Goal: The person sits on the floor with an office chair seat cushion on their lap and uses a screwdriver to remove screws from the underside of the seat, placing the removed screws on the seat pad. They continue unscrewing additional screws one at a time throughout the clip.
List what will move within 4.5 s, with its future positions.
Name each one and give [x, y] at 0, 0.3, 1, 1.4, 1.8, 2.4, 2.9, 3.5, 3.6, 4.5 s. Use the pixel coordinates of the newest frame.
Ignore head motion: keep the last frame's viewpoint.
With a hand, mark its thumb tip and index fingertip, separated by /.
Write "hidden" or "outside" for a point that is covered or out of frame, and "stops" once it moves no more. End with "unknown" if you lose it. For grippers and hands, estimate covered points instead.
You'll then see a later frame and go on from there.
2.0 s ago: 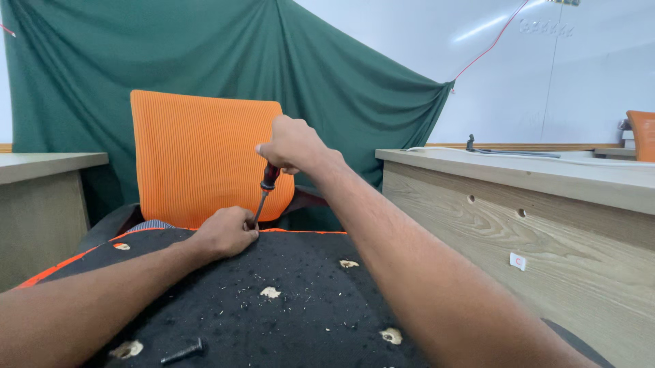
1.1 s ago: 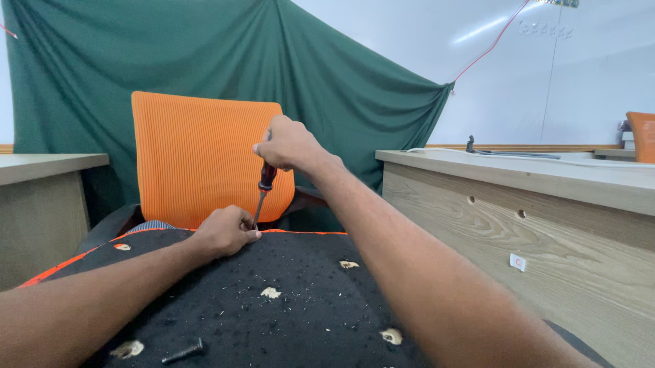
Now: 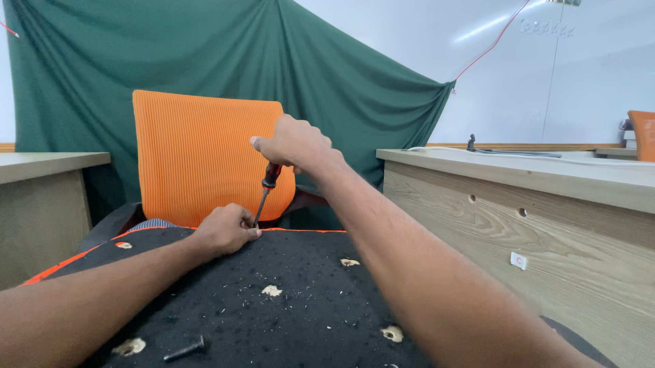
right hand: [264, 143]/[282, 152] [266, 143]/[267, 153] [261, 146]/[269, 153] [259, 146]/[274, 154] [267, 140]/[274, 143] [261, 147]/[271, 150] [257, 144]/[263, 148] [260, 139]/[274, 140] [265, 143]/[283, 144] [263, 138]/[278, 131]

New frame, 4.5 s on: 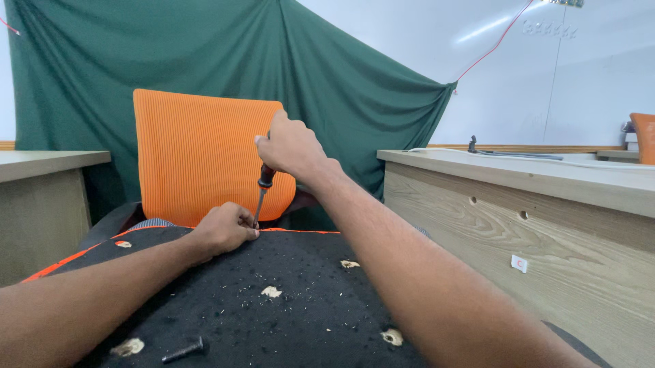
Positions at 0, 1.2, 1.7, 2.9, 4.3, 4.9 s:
left hand: [256, 236]/[252, 232] [245, 232]/[254, 233] [251, 232]/[253, 232] [254, 233]/[251, 233] [260, 217]/[261, 213] [261, 211]/[264, 209]
right hand: [265, 137]/[280, 131] [267, 144]/[284, 149] [272, 147]/[285, 152] [265, 139]/[265, 138] [270, 135]/[269, 122] [268, 145]/[268, 127]

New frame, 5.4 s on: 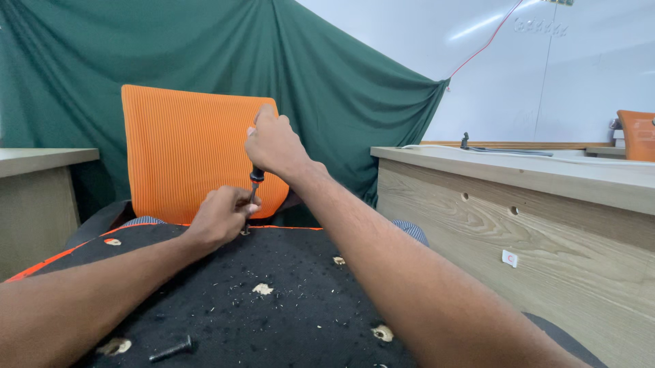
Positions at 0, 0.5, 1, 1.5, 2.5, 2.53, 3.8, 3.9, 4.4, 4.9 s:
red and black screwdriver: [258, 171] [260, 170] [256, 171] [254, 172] [255, 172] [255, 172] [291, 172] [296, 168] [343, 186] [464, 251]
short black screw: [246, 226] [247, 227] [245, 227] [247, 228] [245, 229] [245, 229] hidden hidden [255, 272] [255, 272]
left hand: [256, 207]/[255, 207] [260, 210]/[247, 211] [260, 209]/[243, 210] [259, 212]/[248, 210] [262, 215]/[241, 222] [263, 215]/[241, 222] [262, 244]/[266, 247] [258, 257]/[259, 260] [219, 228]/[212, 232] [112, 255]/[74, 283]
right hand: [251, 130]/[263, 121] [257, 133]/[263, 121] [251, 134]/[263, 125] [244, 133]/[260, 127] [240, 133]/[256, 122] [241, 135]/[255, 124] [283, 128]/[290, 130] [285, 121]/[296, 117] [331, 150]/[341, 155] [402, 243]/[438, 256]

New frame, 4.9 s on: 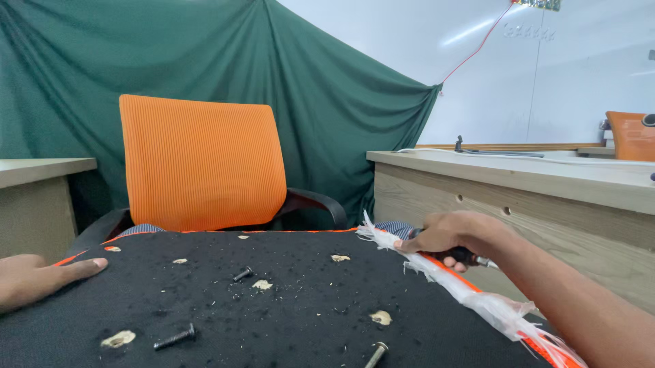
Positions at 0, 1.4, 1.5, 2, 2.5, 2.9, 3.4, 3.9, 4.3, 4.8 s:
red and black screwdriver: [461, 255] [409, 194] [398, 184] [365, 207] [374, 214] [386, 270] [370, 288] [366, 222] [335, 246] [338, 251]
orange and black seat cushion: [254, 301] [242, 298] [237, 305] [237, 305] [237, 305] [232, 313] [231, 317] [220, 327] stops
long silver screw: [376, 357] [376, 357] [376, 357] [376, 357] [346, 315] [257, 310] [251, 297] [212, 272] [205, 288] [215, 323]
left hand: [105, 265]/[67, 294] [122, 249]/[107, 244] [155, 256]/[149, 253] [336, 336]/[316, 291] [337, 330]/[337, 317] [243, 325]/[238, 324] [236, 313]/[247, 306] [212, 295]/[208, 295] [211, 316]/[214, 271] [221, 339]/[225, 312]
right hand: [399, 248]/[435, 260] [377, 155]/[389, 171] [374, 137]/[381, 162] [345, 202]/[350, 218] [352, 213]/[358, 230] [367, 274]/[375, 259] [367, 296]/[371, 272] [331, 226]/[345, 227] [293, 260]/[314, 249] [302, 263]/[313, 259]

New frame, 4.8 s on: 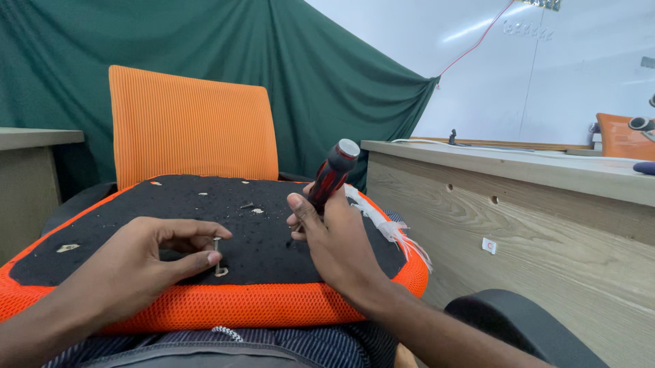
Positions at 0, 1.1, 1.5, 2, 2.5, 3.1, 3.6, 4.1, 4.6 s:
red and black screwdriver: [322, 190] [320, 187] [325, 183] [286, 183] [284, 176] [254, 157] [242, 153] [245, 155] [238, 152]
left hand: [224, 257]/[226, 241] [224, 258]/[231, 241] [221, 259]/[233, 248] [220, 260]/[215, 251] [219, 261]/[216, 254] [224, 253]/[221, 250] [225, 255]/[221, 250] [222, 254]/[223, 255] [224, 259]/[220, 261]
right hand: [293, 195]/[302, 198] [286, 213]/[302, 205] [287, 197]/[297, 205] [245, 203]/[258, 206] [239, 194]/[256, 200] [219, 183]/[240, 184] [218, 194]/[224, 200] [227, 196]/[223, 209] [217, 202]/[222, 208]

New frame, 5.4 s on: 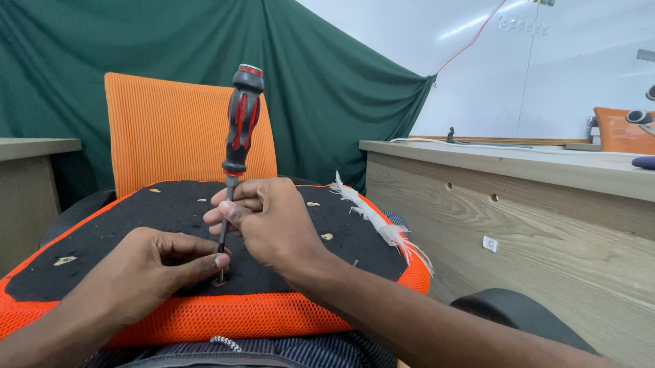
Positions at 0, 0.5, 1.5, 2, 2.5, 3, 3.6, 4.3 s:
red and black screwdriver: [236, 157] [220, 155] [241, 159] [248, 161] [255, 165] [247, 163] [243, 160] [293, 130]
right hand: [219, 201]/[215, 205] [209, 201]/[210, 209] [223, 202]/[223, 210] [216, 193]/[217, 207] [214, 204]/[239, 216] [221, 207]/[222, 207] [219, 203]/[218, 209] [253, 162]/[257, 173]

